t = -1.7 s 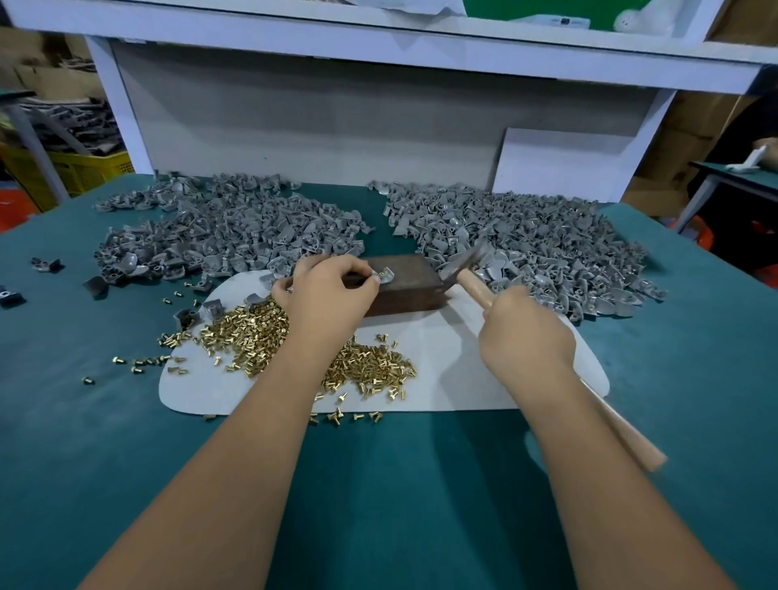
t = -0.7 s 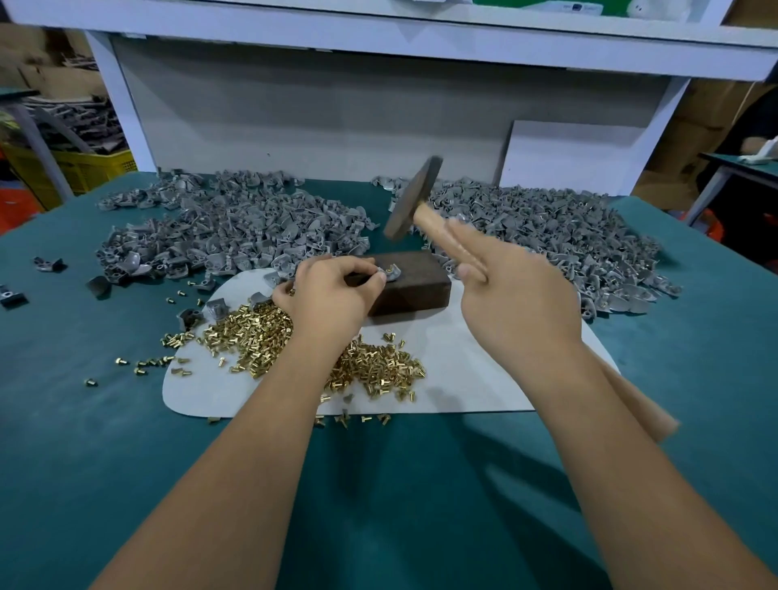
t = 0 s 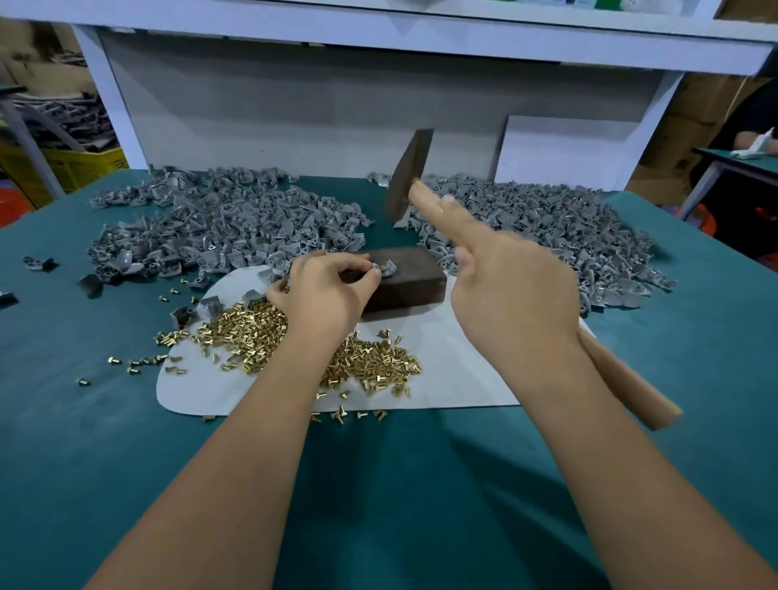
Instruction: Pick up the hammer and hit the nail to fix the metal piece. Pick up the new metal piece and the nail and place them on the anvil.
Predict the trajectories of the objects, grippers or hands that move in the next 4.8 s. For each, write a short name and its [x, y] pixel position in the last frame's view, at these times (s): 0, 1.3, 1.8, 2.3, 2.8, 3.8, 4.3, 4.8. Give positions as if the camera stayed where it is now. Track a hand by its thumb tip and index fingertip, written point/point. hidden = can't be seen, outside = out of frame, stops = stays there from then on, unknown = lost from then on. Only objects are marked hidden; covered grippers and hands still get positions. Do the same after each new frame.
hammer with wooden handle: [517, 280] [534, 342] [534, 359] stops
left hand: [377, 265]/[374, 270] [374, 250]/[380, 259] [392, 267]/[403, 261] [246, 235]/[247, 209] [262, 283]/[275, 267] [369, 255]/[364, 254] [326, 259]/[351, 244] [339, 247]/[352, 245]
right hand: [465, 254]/[441, 188] [501, 304]/[500, 309] [400, 260]/[390, 259] [427, 256]/[445, 209] [302, 341]/[304, 322] [429, 258]/[418, 250] [456, 257]/[446, 254] [456, 255]/[449, 252]

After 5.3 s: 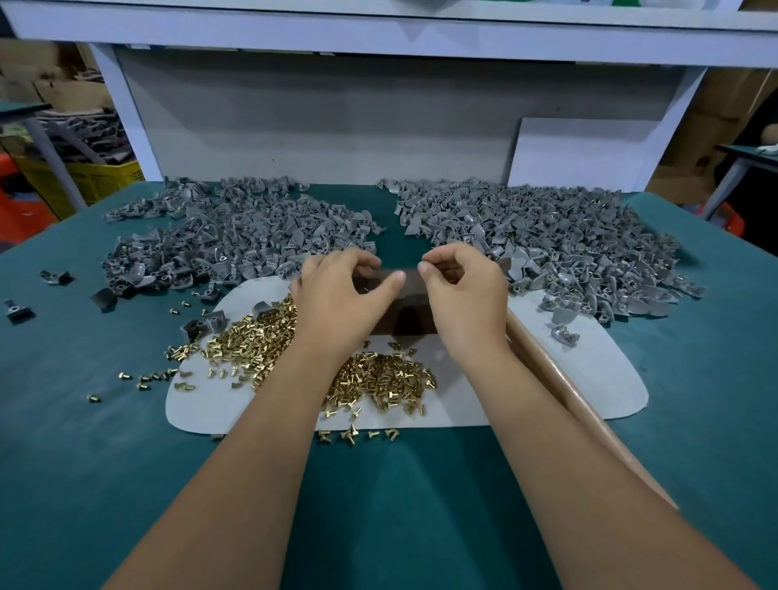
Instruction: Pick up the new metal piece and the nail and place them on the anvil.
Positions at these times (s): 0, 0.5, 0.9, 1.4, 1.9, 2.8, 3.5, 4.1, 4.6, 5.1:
small grey metal piece: [383, 279] [383, 277] [389, 286] [398, 289] [398, 290] [398, 287] [399, 286] [400, 287] [401, 287] [409, 289]
left hand: [398, 270]/[386, 265] [390, 276]/[398, 259] [385, 273]/[390, 258] [381, 284]/[392, 278] [391, 288]/[398, 288] [390, 289]/[396, 286] [395, 285]/[402, 285] [397, 283]/[399, 283] stops
right hand: [423, 262]/[421, 257] [421, 265]/[417, 260] [414, 266]/[408, 262] [405, 274]/[400, 277] [403, 277]/[401, 285] [404, 278]/[401, 285] [404, 275]/[405, 286] [404, 277]/[403, 288] [405, 273]/[401, 283] [430, 259]/[409, 265]

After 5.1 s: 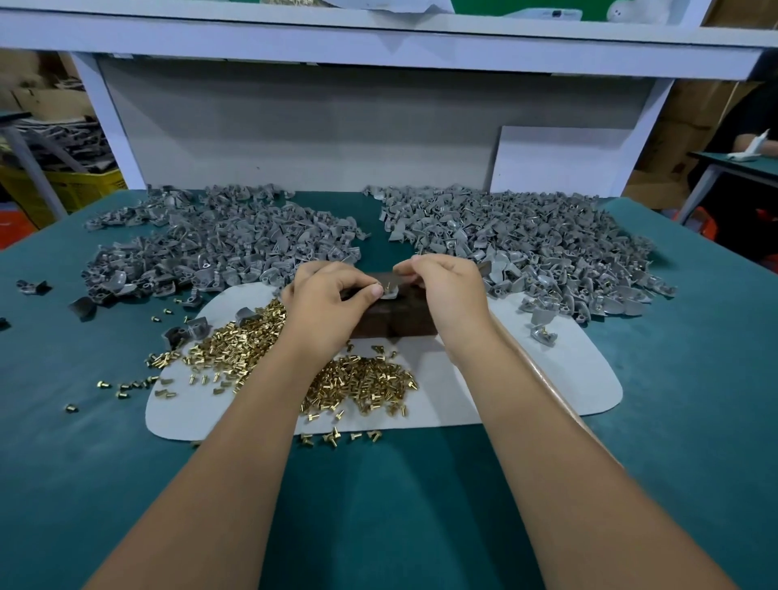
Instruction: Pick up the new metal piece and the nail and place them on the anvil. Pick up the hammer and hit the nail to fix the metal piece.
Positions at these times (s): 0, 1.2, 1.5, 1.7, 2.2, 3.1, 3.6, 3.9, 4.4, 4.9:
hammer with wooden handle: [540, 373] [540, 373] [540, 373] [540, 373] [538, 370] [535, 363] [534, 310] [522, 310] [513, 325] [509, 327]
left hand: [378, 282]/[383, 286] [383, 288]/[383, 289] [383, 287]/[383, 288] [384, 288]/[384, 292] [381, 287]/[383, 291] [383, 288]/[380, 292] [366, 281]/[370, 284] stops
right hand: [410, 263]/[389, 269] [388, 283]/[386, 289] [389, 284]/[387, 289] [390, 283]/[386, 288] [446, 249]/[412, 253] [483, 335]/[498, 337] [483, 266]/[493, 269] [464, 275]/[469, 264] [450, 291]/[434, 241] [450, 290]/[439, 239]

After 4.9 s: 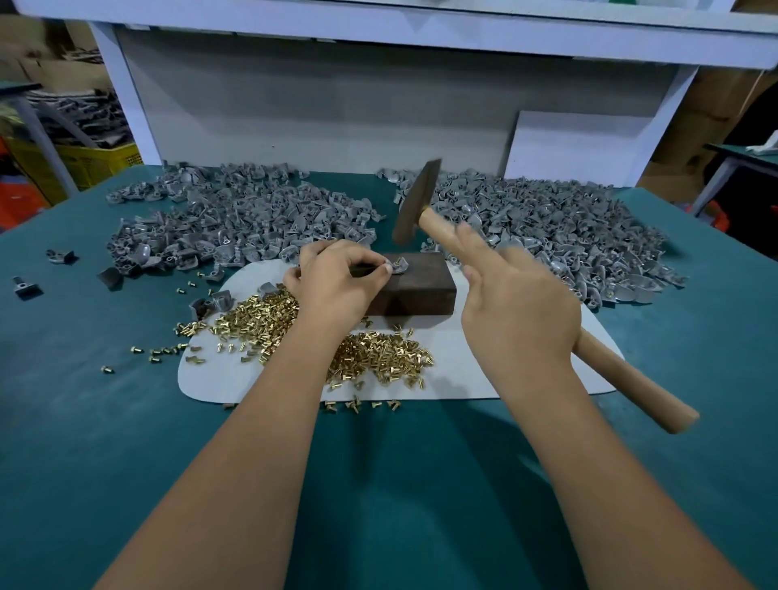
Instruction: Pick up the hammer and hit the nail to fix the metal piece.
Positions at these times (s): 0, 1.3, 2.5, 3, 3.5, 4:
hammer with wooden handle: [531, 304] [531, 306] [550, 340] [556, 356] stops
right hand: [471, 270]/[462, 219] [480, 263]/[472, 212] [509, 296]/[507, 295] [398, 255]/[403, 261] [401, 256]/[402, 261] [406, 256]/[406, 265]

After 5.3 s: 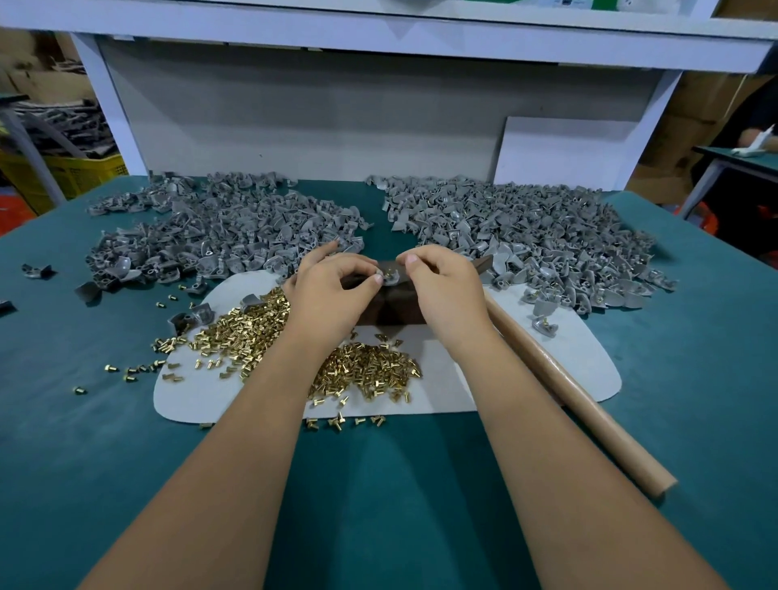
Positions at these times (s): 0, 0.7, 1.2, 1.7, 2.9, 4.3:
hammer with wooden handle: [545, 366] [545, 366] [545, 366] [537, 353] [522, 330] [518, 319]
right hand: [412, 253]/[395, 258] [391, 266]/[386, 275] [401, 258]/[392, 269] [484, 313]/[499, 300] [449, 282]/[429, 229] [459, 271]/[432, 203]

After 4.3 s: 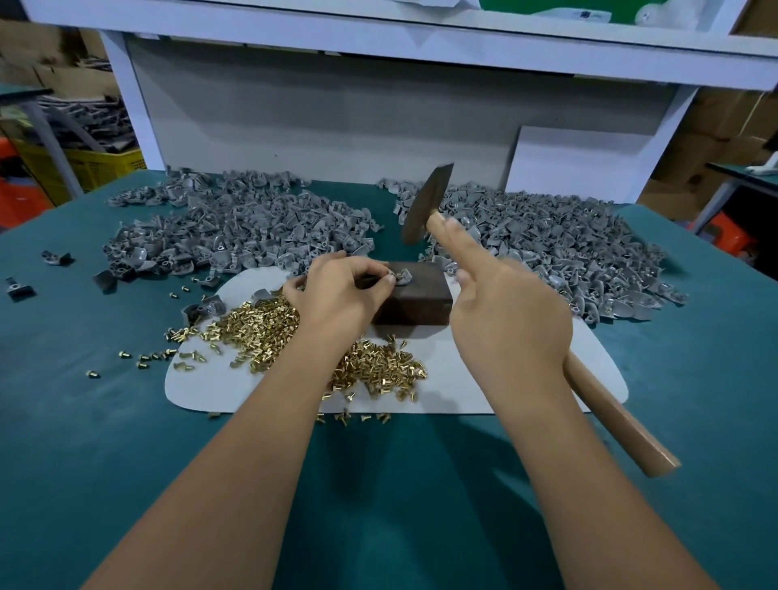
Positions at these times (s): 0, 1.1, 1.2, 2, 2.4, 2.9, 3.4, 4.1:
hammer with wooden handle: [529, 322] [545, 360] [542, 377] stops
small grey metal piece: [402, 277] [400, 277] [402, 279] [397, 276] [396, 276] [403, 264] [387, 261] hidden
small brass nail: [404, 273] [401, 272] [403, 274] hidden hidden [402, 258] [387, 258] hidden
left hand: [392, 273]/[392, 275] [392, 270]/[394, 276] [394, 272]/[395, 280] [391, 274]/[396, 275] [391, 275]/[398, 270] [393, 260]/[399, 267] [378, 249]/[394, 251] [374, 234]/[392, 267]
right hand: [470, 274]/[447, 205] [502, 312]/[500, 307] [470, 287]/[477, 277] [408, 265]/[405, 272] [407, 266]/[406, 270] [423, 245]/[407, 253] [397, 258]/[390, 263] [391, 260]/[391, 264]

